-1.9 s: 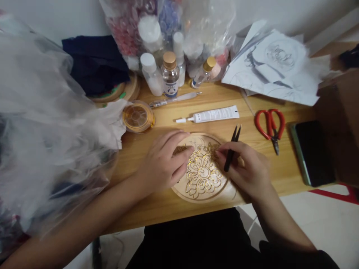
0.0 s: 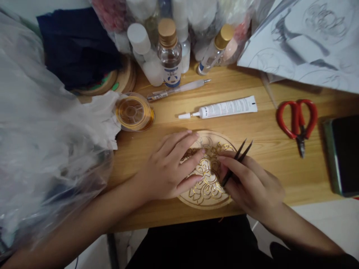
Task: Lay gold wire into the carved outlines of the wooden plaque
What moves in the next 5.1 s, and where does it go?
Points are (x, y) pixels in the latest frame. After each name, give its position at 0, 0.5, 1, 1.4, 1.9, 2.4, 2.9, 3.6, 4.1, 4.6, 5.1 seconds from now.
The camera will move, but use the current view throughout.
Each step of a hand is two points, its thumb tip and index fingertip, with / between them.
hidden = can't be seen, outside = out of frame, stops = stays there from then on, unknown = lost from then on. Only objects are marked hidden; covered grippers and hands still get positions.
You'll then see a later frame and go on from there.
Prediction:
black tweezers: (236, 163) (233, 162) (232, 161) (232, 161) (278, 158) (343, 157) (275, 197) (237, 169) (235, 162) (234, 162) (231, 164)
thin strand of gold wire: (229, 197) (227, 194) (227, 194) (227, 194) hidden hidden hidden (221, 189) (222, 188) (222, 188) hidden
left hand: (199, 175)/(203, 152) (199, 175)/(202, 152) (199, 175)/(201, 153) (201, 176)/(203, 153) (201, 176)/(204, 154) (201, 175)/(205, 156) (200, 171)/(202, 156) (197, 167)/(198, 156) (197, 168)/(196, 158) (197, 168)/(197, 158) (196, 167)/(201, 152)
right hand: (225, 165)/(218, 159) (223, 169)/(215, 160) (224, 168)/(214, 162) (222, 167)/(214, 162) (249, 159)/(270, 151) outside/(319, 135) (244, 178)/(245, 166) (217, 155)/(213, 150) (216, 149)/(212, 145) (214, 150)/(211, 145) (213, 154)/(208, 149)

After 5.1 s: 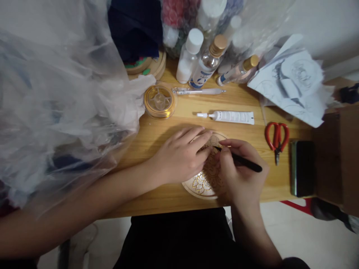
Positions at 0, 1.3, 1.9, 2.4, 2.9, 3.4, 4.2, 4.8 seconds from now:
black tweezers: (238, 158) (230, 164) (252, 153) (239, 155) (238, 155) (238, 152) stops
right hand: (223, 149)/(219, 145) (216, 155)/(210, 149) (232, 150)/(235, 140) (229, 148)/(223, 145) (232, 147)/(224, 145) (229, 147)/(223, 142) stops

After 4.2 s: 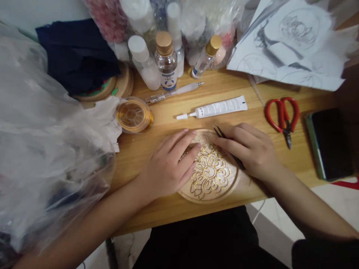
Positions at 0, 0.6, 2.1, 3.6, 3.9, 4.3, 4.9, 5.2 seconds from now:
black tweezers: (229, 148) (229, 148) (227, 160) (228, 163) (228, 162) stops
right hand: (220, 144)/(211, 139) (219, 144)/(211, 139) (212, 155)/(208, 153) (215, 158)/(205, 157) (214, 158)/(206, 156) (213, 156)/(207, 155) stops

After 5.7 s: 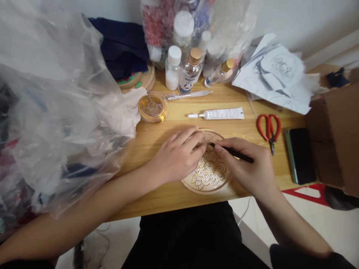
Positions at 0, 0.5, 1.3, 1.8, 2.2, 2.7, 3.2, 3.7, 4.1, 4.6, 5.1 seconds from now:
black tweezers: (231, 152) (228, 153) (229, 153) (229, 154) (229, 152) (225, 154) (223, 156) (231, 152) (228, 153) (228, 153) (227, 157)
thin strand of gold wire: (241, 133) (238, 132) hidden hidden hidden (220, 126) (208, 122) stops
right hand: (217, 148)/(215, 146) (216, 149)/(212, 147) (217, 149)/(213, 148) (216, 148)/(213, 148) (216, 148)/(213, 148) (215, 150)/(210, 149) (216, 151)/(209, 152) (217, 150)/(213, 147) (217, 151)/(212, 149) (217, 149)/(211, 149) (216, 154)/(210, 153)

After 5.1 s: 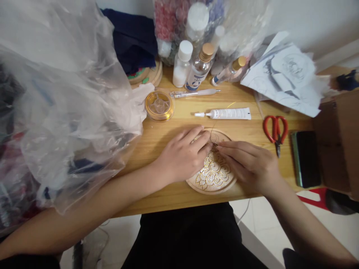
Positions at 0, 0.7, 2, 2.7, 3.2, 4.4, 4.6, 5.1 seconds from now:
black tweezers: (234, 158) (237, 152) (259, 139) (231, 125) (235, 130) (232, 130) stops
left hand: (205, 155)/(209, 145) (206, 155)/(211, 145) (209, 159)/(217, 143) (208, 159)/(215, 145) (208, 158)/(216, 144) (207, 158)/(213, 142) (206, 158)/(212, 144) (206, 158)/(211, 145)
right hand: (223, 155)/(217, 153) (227, 150)/(222, 148) (245, 138)/(233, 134) (222, 130)/(213, 124) (224, 135)/(216, 132) (221, 134)/(216, 133) stops

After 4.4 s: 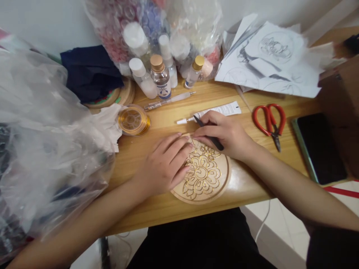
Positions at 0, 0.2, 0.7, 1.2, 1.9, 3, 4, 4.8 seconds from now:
black tweezers: (208, 132) (208, 133) (205, 132) (204, 132) (201, 132) (204, 133) (222, 142) (231, 143)
round carved wooden plaque: (199, 168) (199, 168) (199, 168) (199, 168) (199, 168) (196, 169) (190, 169) (193, 170)
left hand: (188, 166)/(192, 148) (188, 166)/(192, 150) (188, 165)/(192, 152) (187, 166)/(193, 152) (188, 165)/(192, 152) (163, 147)/(169, 140) (175, 153)/(187, 147) (193, 191)/(206, 162)
right hand: (196, 138)/(194, 138) (197, 139)/(193, 139) (195, 140)/(191, 140) (193, 141)/(189, 139) (191, 142)/(188, 140) (192, 142)/(192, 141) (206, 142)/(206, 143) (213, 136)/(212, 139)

